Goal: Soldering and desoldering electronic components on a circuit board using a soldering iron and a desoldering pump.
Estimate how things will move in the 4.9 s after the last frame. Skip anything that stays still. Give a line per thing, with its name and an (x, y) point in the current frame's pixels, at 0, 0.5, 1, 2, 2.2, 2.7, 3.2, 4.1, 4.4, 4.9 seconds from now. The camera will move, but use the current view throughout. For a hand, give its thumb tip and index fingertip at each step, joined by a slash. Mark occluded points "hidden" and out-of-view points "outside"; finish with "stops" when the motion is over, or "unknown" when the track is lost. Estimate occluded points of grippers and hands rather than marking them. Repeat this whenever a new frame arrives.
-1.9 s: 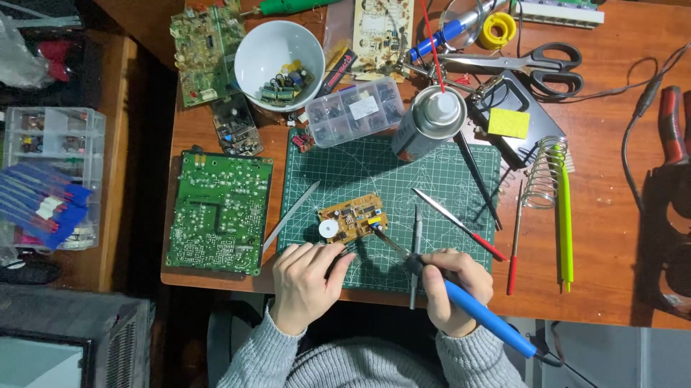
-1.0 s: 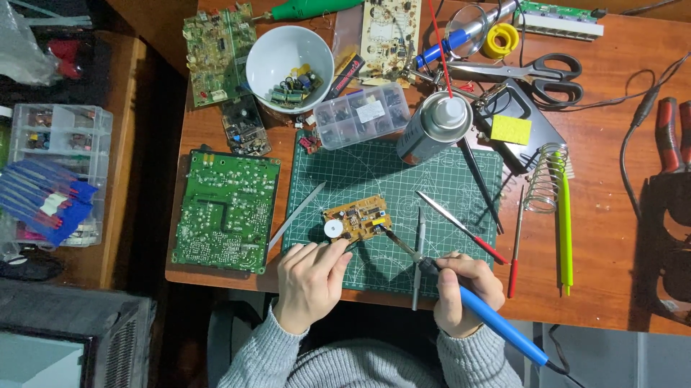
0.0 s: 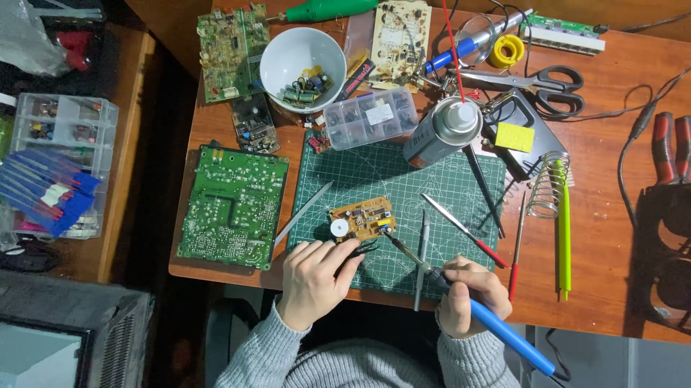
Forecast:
blue soldering iron: (473, 306) (479, 304) (479, 304) (532, 327) (543, 329) (542, 262) (554, 230) (561, 224) stops
black curved tweezers: (354, 252) (350, 247) (362, 259) (361, 264) (369, 264) (367, 267) (354, 266) stops
silver craft knife: (422, 259) (422, 259) (422, 259) (422, 259) (422, 259) (422, 259) (422, 259) (422, 259) (428, 253) (448, 259)
flat grey metal file: (303, 212) (303, 212) (303, 212) (303, 212) (303, 212) (303, 212) (303, 212) (311, 207) (317, 201) hidden
left hand: (361, 254)/(358, 244) (352, 252)/(356, 241) (366, 258)/(364, 251) (361, 257)/(372, 253) (367, 260)/(374, 250) (367, 262)/(372, 248) (359, 256)/(361, 251) (301, 211)/(307, 202) (301, 210)/(320, 190) (310, 223)/(321, 220)
right hand: (459, 284)/(453, 276) (469, 279)/(465, 273) (468, 276)/(463, 272) (526, 304)/(536, 296) (534, 304)/(547, 294) (532, 240)/(550, 238) (542, 224)/(566, 205) (416, 254)/(431, 256) (423, 248)/(436, 253) (439, 253)/(434, 248)

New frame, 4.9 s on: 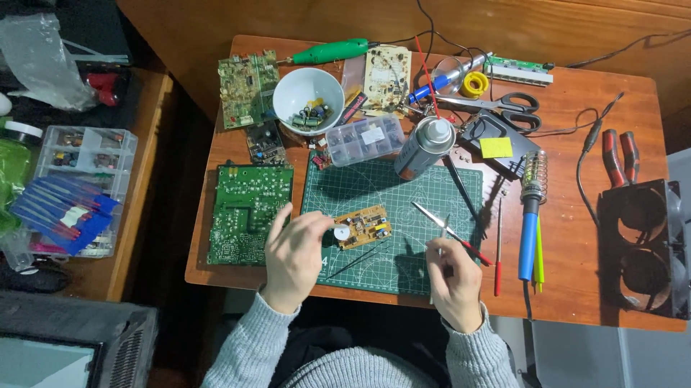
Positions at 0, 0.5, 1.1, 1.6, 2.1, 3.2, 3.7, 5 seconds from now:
silver craft knife: (439, 257) (423, 279) (432, 314) (433, 311) (429, 312) (427, 311) (426, 310) (424, 302)
left hand: (318, 228)/(329, 223) (373, 269)/(380, 253) (389, 270)/(389, 268) (390, 266)/(386, 269) (392, 266)/(390, 269) stops
right hand: (432, 252)/(427, 247) (421, 268)/(440, 253) (412, 283)/(416, 287) (412, 280)/(418, 283) (412, 279)/(418, 291) (410, 282)/(417, 292) (411, 281)/(416, 290) (409, 272)/(414, 282)

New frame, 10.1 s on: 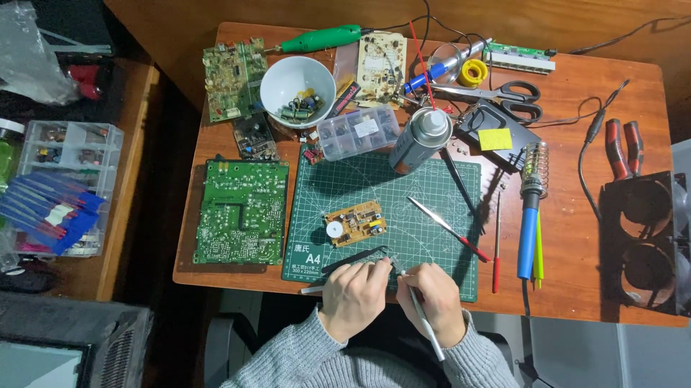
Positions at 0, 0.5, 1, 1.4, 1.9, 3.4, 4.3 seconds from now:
flat grey metal file: (349, 278) (348, 277) (348, 276) (348, 278) (347, 279) (348, 278) (344, 291)
left hand: (389, 264)/(385, 268) (389, 264)/(386, 267) (388, 264)/(386, 268) (385, 266)/(386, 265) (390, 265)/(384, 270) (383, 264)/(385, 269) (385, 280)/(381, 287)

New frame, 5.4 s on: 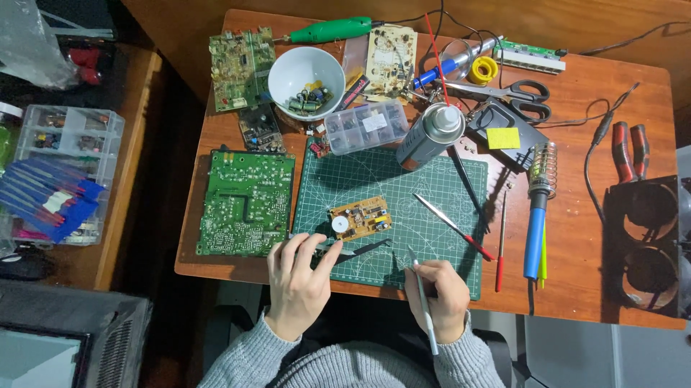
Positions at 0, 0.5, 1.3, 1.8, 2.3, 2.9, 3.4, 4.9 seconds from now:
black curved tweezers: (358, 252) (364, 250) (370, 260) (375, 257) (378, 259) (378, 259) (380, 261) (386, 265)
left hand: (317, 253)/(339, 242) (364, 252)/(362, 247) (368, 264)/(379, 249) (372, 261)/(381, 249) (375, 263)/(382, 250) (374, 263)/(383, 248) (376, 264)/(384, 252) (380, 268)/(387, 257)

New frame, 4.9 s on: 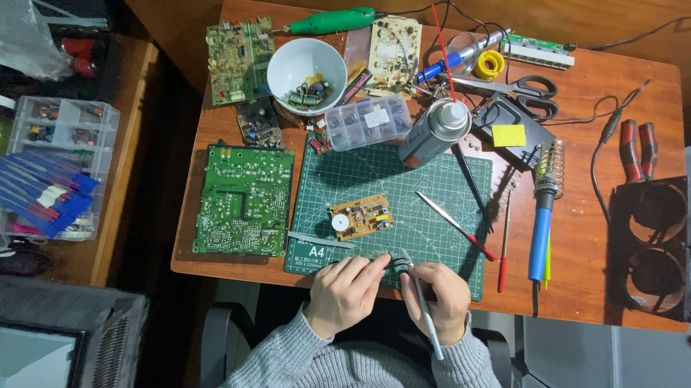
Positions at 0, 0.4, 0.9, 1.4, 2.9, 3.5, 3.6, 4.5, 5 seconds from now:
black curved tweezers: (387, 265) (387, 264) (387, 264) (386, 264) (385, 264) (381, 258) (379, 258) (385, 259) (376, 255)
silver craft knife: (423, 305) (423, 304) (423, 303) (423, 303) (441, 316) (450, 322) (451, 321) (445, 307) (444, 307)
left hand: (381, 268)/(388, 257) (382, 267)/(388, 256) (382, 267)/(389, 256) (382, 267)/(389, 256) (380, 266)/(388, 255) (378, 262)/(384, 251) (375, 261)/(381, 249) (366, 257)/(386, 254) (360, 256)/(372, 252)
right hand: (405, 273)/(412, 273) (405, 273)/(412, 273) (405, 273)/(411, 274) (406, 273)/(412, 273) (424, 276)/(418, 282) (440, 284)/(429, 293) (441, 283)/(429, 292) (433, 275)/(438, 280) (433, 275)/(438, 280)

